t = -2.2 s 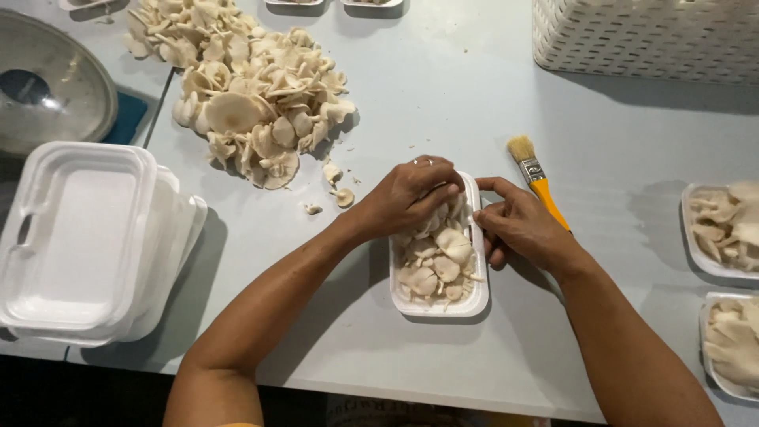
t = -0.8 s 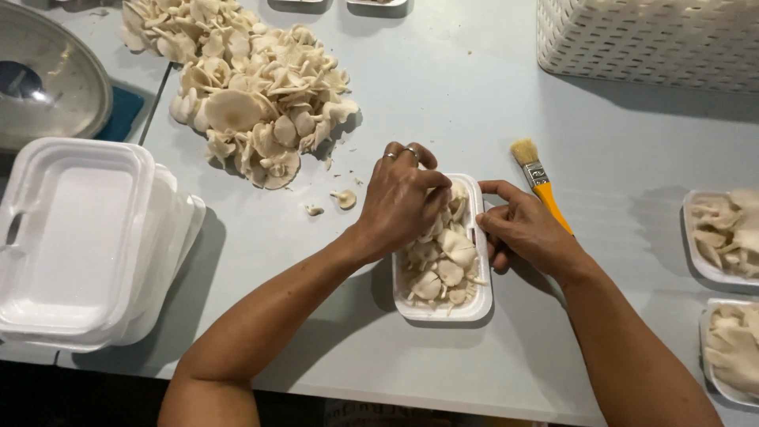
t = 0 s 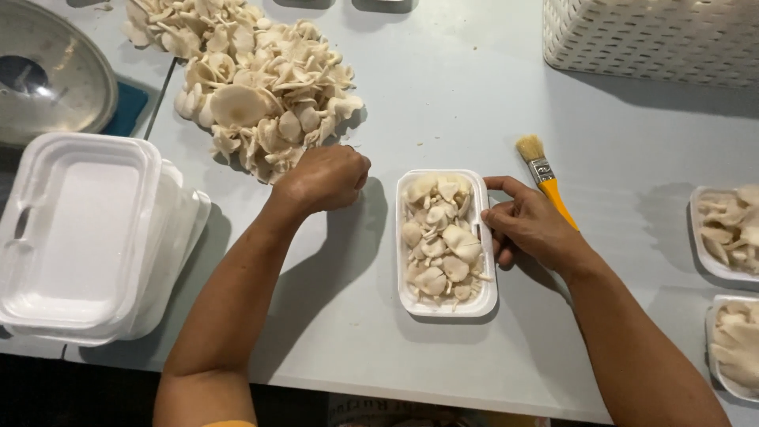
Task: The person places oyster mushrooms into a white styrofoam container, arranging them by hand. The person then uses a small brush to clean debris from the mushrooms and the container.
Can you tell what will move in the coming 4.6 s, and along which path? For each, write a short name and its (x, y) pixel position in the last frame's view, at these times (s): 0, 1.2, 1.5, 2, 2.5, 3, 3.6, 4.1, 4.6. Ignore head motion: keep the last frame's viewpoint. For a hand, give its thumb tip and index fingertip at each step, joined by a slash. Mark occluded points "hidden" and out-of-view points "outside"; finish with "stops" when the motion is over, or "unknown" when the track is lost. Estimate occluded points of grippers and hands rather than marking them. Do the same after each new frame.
wide cream oyster mushroom: (345, 107) (345, 107) (345, 107) (345, 107) (345, 107) (345, 107) (352, 101) (352, 82) (479, 164)
left hand: (347, 194)/(354, 192) (485, 222)/(487, 224) (469, 199)/(494, 199) (319, 220)/(335, 215) (465, 213)/(477, 212) (342, 97)/(327, 96) (325, 95)/(321, 97) (328, 77)/(329, 83) (443, 175)/(447, 182)

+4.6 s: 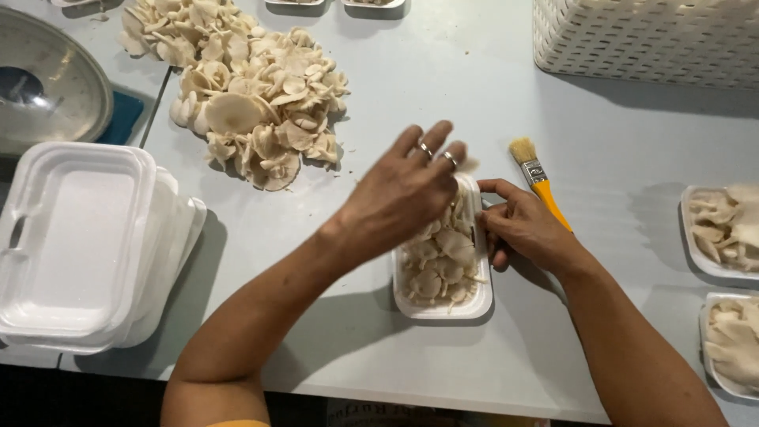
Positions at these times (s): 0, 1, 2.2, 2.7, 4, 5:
wide cream oyster mushroom: (466, 166) (455, 189) (458, 188) (454, 187) (436, 187) (436, 187)
left hand: (434, 178)/(438, 185) (420, 202)/(427, 214) (452, 217)/(462, 191) (456, 233)/(458, 191) (293, 79)/(302, 80) (429, 228)/(440, 224)

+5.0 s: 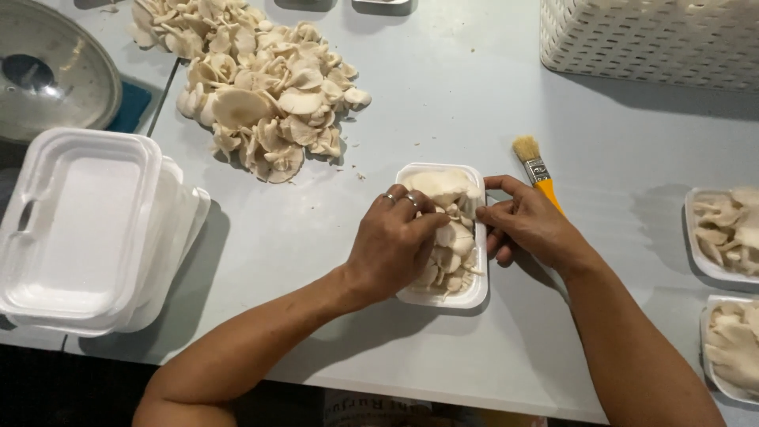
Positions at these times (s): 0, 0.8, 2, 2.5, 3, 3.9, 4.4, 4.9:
round beige oyster mushroom: hidden hidden hidden hidden hidden hidden (366, 82) (462, 232)
left hand: (433, 224)/(445, 221) (351, 96)/(353, 100) (472, 229)/(468, 225) (362, 68)/(364, 60) (365, 112)/(359, 102) (319, 72)/(336, 50) (357, 61)/(375, 81) (455, 240)/(470, 218)

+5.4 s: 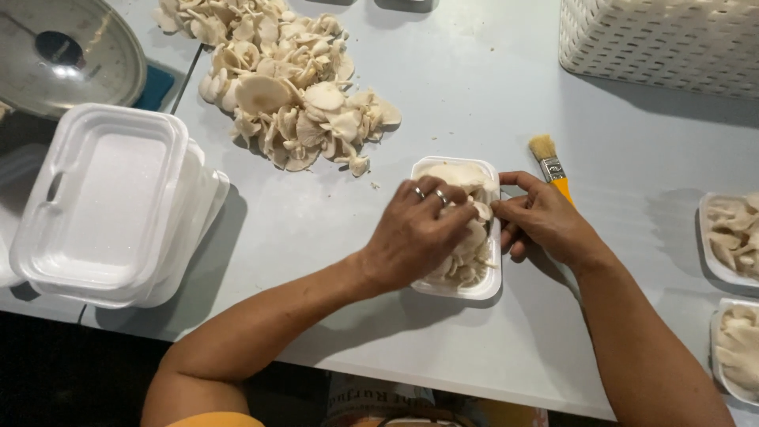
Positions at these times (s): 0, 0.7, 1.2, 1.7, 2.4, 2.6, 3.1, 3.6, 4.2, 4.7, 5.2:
small stubby oyster mushroom: (358, 165) (386, 155) (430, 218) (424, 219) (421, 216) hidden hidden hidden hidden hidden hidden
small fan-shaped oyster mushroom: hidden hidden (345, 148) (345, 148) (398, 156) (415, 158) (502, 263) (490, 260) (482, 265) stops
flat pinkish-white oyster mushroom: hidden hidden hidden hidden hidden (352, 117) (352, 117) (352, 117) hidden hidden (480, 232)
left hand: (470, 221)/(475, 208) (379, 160)/(373, 161) (408, 231)/(419, 231) (398, 245)/(415, 238) (366, 150)/(366, 144) (409, 169)/(414, 147) (490, 266)/(499, 258) (493, 260)/(487, 265) (366, 90)/(373, 86) (359, 76)/(363, 75) (462, 239)/(467, 231)

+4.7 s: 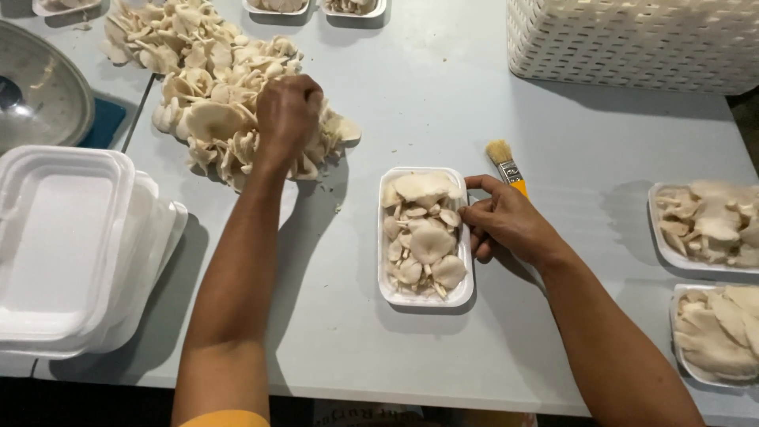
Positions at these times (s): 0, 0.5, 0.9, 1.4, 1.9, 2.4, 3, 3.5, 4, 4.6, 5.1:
flat pinkish-white oyster mushroom: hidden (436, 241) (460, 218) (441, 217) (473, 204) (451, 210) (427, 218) (439, 224) stops
left hand: (316, 94)/(320, 92) (423, 249)/(428, 241) (440, 213)/(446, 206) (433, 234)/(424, 206) (325, 159)/(327, 132) (330, 370)/(366, 374) (416, 225)/(428, 203) (425, 244)/(429, 227) (422, 243)/(427, 229) (333, 141)/(335, 124) (319, 107)/(323, 111)
right hand: (457, 210)/(454, 194) (453, 213)/(456, 192) (496, 169)/(489, 162) (445, 225)/(439, 214) (482, 201)/(470, 180) (459, 200)/(451, 193) (434, 217)/(427, 201) (459, 236)/(447, 229) (442, 251)/(437, 237) outside/(386, 424) outside/(313, 421)

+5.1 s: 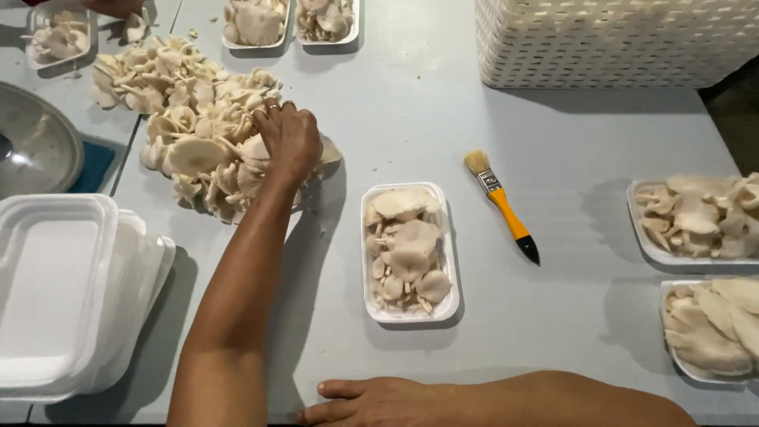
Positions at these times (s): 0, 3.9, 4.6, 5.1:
oblong beige oyster mushroom: hidden (294, 146) (385, 248) (385, 250)
left hand: (300, 130)/(305, 134) (285, 147)/(289, 141) (380, 239)/(376, 227) (348, 186)/(343, 182)

